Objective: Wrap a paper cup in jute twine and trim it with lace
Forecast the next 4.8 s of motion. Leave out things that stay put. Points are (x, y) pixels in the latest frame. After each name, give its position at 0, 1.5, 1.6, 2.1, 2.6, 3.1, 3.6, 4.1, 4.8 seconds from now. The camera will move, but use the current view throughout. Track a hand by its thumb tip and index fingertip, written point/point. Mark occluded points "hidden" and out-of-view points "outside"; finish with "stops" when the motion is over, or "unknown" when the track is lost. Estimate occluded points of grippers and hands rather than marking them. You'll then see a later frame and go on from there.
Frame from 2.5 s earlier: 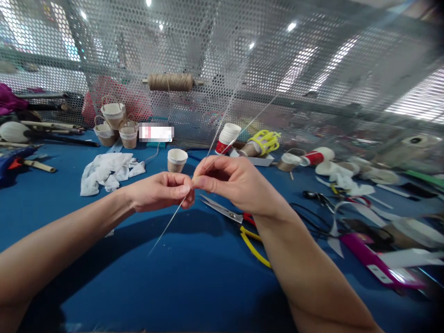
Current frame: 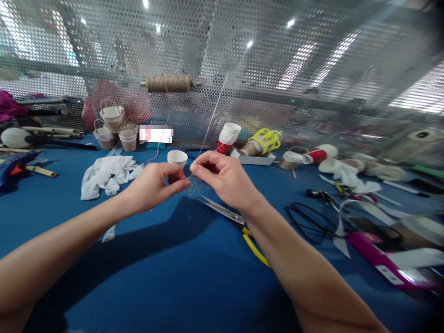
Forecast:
thin silver wire strands: (192, 170) (191, 167) (195, 167) (192, 169) (197, 171) (199, 167) (192, 176) (196, 185) (196, 183)
left hand: (191, 186)/(181, 194) (186, 180)/(178, 188) (188, 180)/(183, 189) (192, 188)/(182, 194) (188, 184)/(192, 195) (191, 178)/(194, 188) (178, 188)/(173, 194) (185, 198)/(187, 208) (184, 202)/(191, 208)
right hand: (188, 167)/(193, 172) (189, 163)/(192, 166) (192, 161)/(195, 165) (190, 164)/(193, 169) (198, 160)/(202, 165) (198, 158)/(202, 162) (188, 173)/(192, 176) (197, 177)/(200, 182) (196, 178)/(199, 183)

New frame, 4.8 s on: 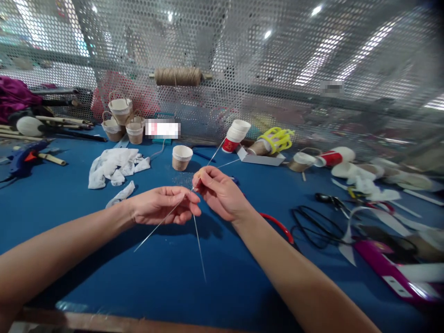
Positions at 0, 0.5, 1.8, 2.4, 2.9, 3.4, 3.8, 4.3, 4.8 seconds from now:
left hand: (187, 197)/(193, 204) (185, 196)/(180, 201) (186, 189)/(188, 208) (188, 188)/(183, 201) (182, 199)/(172, 202) (188, 197)/(178, 207) (189, 196)/(186, 203) (183, 199)/(175, 202) (187, 195)/(184, 210)
right hand: (200, 174)/(202, 180) (198, 172)/(200, 177) (203, 170)/(206, 176) (204, 169)/(207, 174) (201, 171)/(203, 175) (204, 169)/(207, 174) (206, 167)/(209, 172) (204, 169)/(206, 174) (207, 167)/(210, 173)

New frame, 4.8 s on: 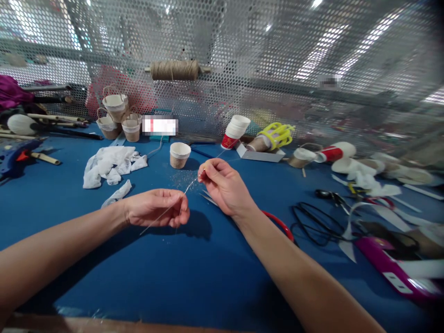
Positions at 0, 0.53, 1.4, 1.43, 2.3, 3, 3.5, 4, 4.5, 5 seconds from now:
thin silver wire strands: (202, 173) (202, 172) (204, 171) (204, 171) (205, 169) (203, 170) (205, 169) (208, 169) (211, 168) (206, 173)
left hand: (183, 195)/(181, 209) (182, 195)/(178, 205) (180, 195)/(184, 203) (179, 196)/(183, 204) (178, 201)/(188, 205) (175, 200)/(169, 202) (181, 199)/(191, 207) (181, 201)/(170, 206) (182, 194)/(178, 202) (183, 205)/(179, 207)
right hand: (204, 165)/(208, 171) (204, 165)/(207, 170) (207, 162)/(211, 169) (207, 162)/(211, 169) (207, 162)/(212, 168) (204, 164)/(206, 168) (209, 161)/(213, 169) (210, 161)/(212, 166) (215, 159)/(219, 162) (191, 179)/(195, 179)

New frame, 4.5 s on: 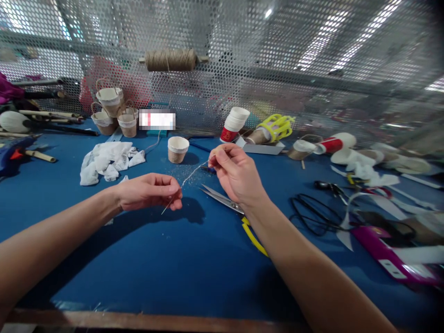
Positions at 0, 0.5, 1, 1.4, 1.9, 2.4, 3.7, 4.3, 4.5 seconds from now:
thin silver wire strands: (210, 161) (205, 167) stops
left hand: (181, 188)/(177, 196) (183, 199)/(178, 202) (184, 195)/(177, 197) (182, 199)/(176, 201) (176, 192)/(174, 195) (185, 194)/(174, 197) (180, 188)/(190, 199) (180, 194)/(172, 197) (179, 195)/(174, 196)
right hand: (214, 151)/(218, 155) (190, 173)/(194, 173) (180, 183)/(184, 185) (179, 187)/(184, 191) (179, 182)/(183, 185) (183, 179)/(187, 184) (192, 177)/(194, 181) (184, 181)/(186, 185) (184, 180)/(186, 183)

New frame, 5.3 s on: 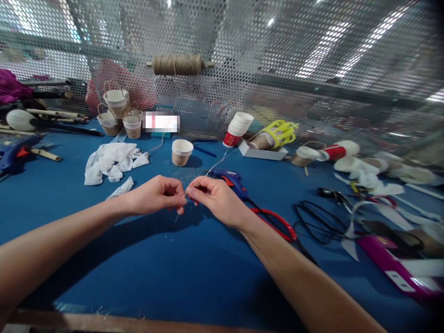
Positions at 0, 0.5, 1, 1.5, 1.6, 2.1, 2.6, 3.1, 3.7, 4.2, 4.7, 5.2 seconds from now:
thin silver wire strands: (208, 173) (207, 175) (208, 172) (214, 174) (215, 173) (217, 168) (216, 171) (220, 168) stops
left hand: (189, 201)/(180, 205) (188, 204)/(179, 208) (189, 198)/(182, 205) (187, 197)/(179, 200) (182, 193)/(178, 198) (189, 195)/(188, 194) (191, 204)/(182, 203) (188, 188)/(184, 197) (185, 197)/(183, 207) (188, 201)/(176, 204) (186, 193)/(190, 202) (189, 195)/(179, 201)
right hand: (187, 189)/(188, 194) (184, 193)/(187, 197) (186, 191)/(189, 194) (188, 185)/(193, 191) (186, 184)/(192, 191) (193, 180)/(197, 179) (186, 188)/(193, 186) (194, 180)/(198, 179) (193, 184)/(199, 183) (187, 185)/(194, 183) (193, 182)/(199, 183) (189, 181)/(195, 183)

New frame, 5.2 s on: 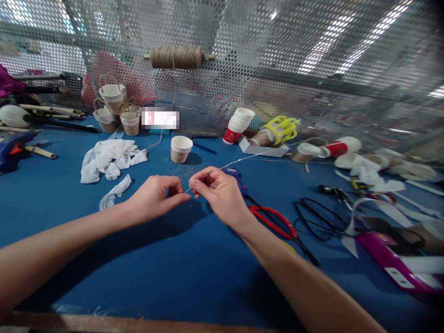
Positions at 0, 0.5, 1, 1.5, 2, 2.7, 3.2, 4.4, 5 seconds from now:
thin silver wire strands: (221, 168) (224, 166) (222, 167) (222, 166) (223, 165) (223, 167) (225, 167) (230, 163) (229, 165)
left hand: (188, 193)/(178, 200) (186, 194)/(184, 214) (186, 195)/(175, 199) (188, 190)/(181, 208) (189, 187)/(186, 201) (187, 190)/(179, 200) (192, 194)/(181, 206) (190, 188)/(183, 199) (186, 193)/(177, 201)
right hand: (188, 179)/(194, 180) (195, 179)/(203, 179) (190, 178)/(196, 179) (193, 178)/(200, 179) (194, 174)/(200, 176) (193, 175)/(199, 176) (196, 174)/(202, 174) (199, 169)/(204, 172) (196, 173)/(201, 176)

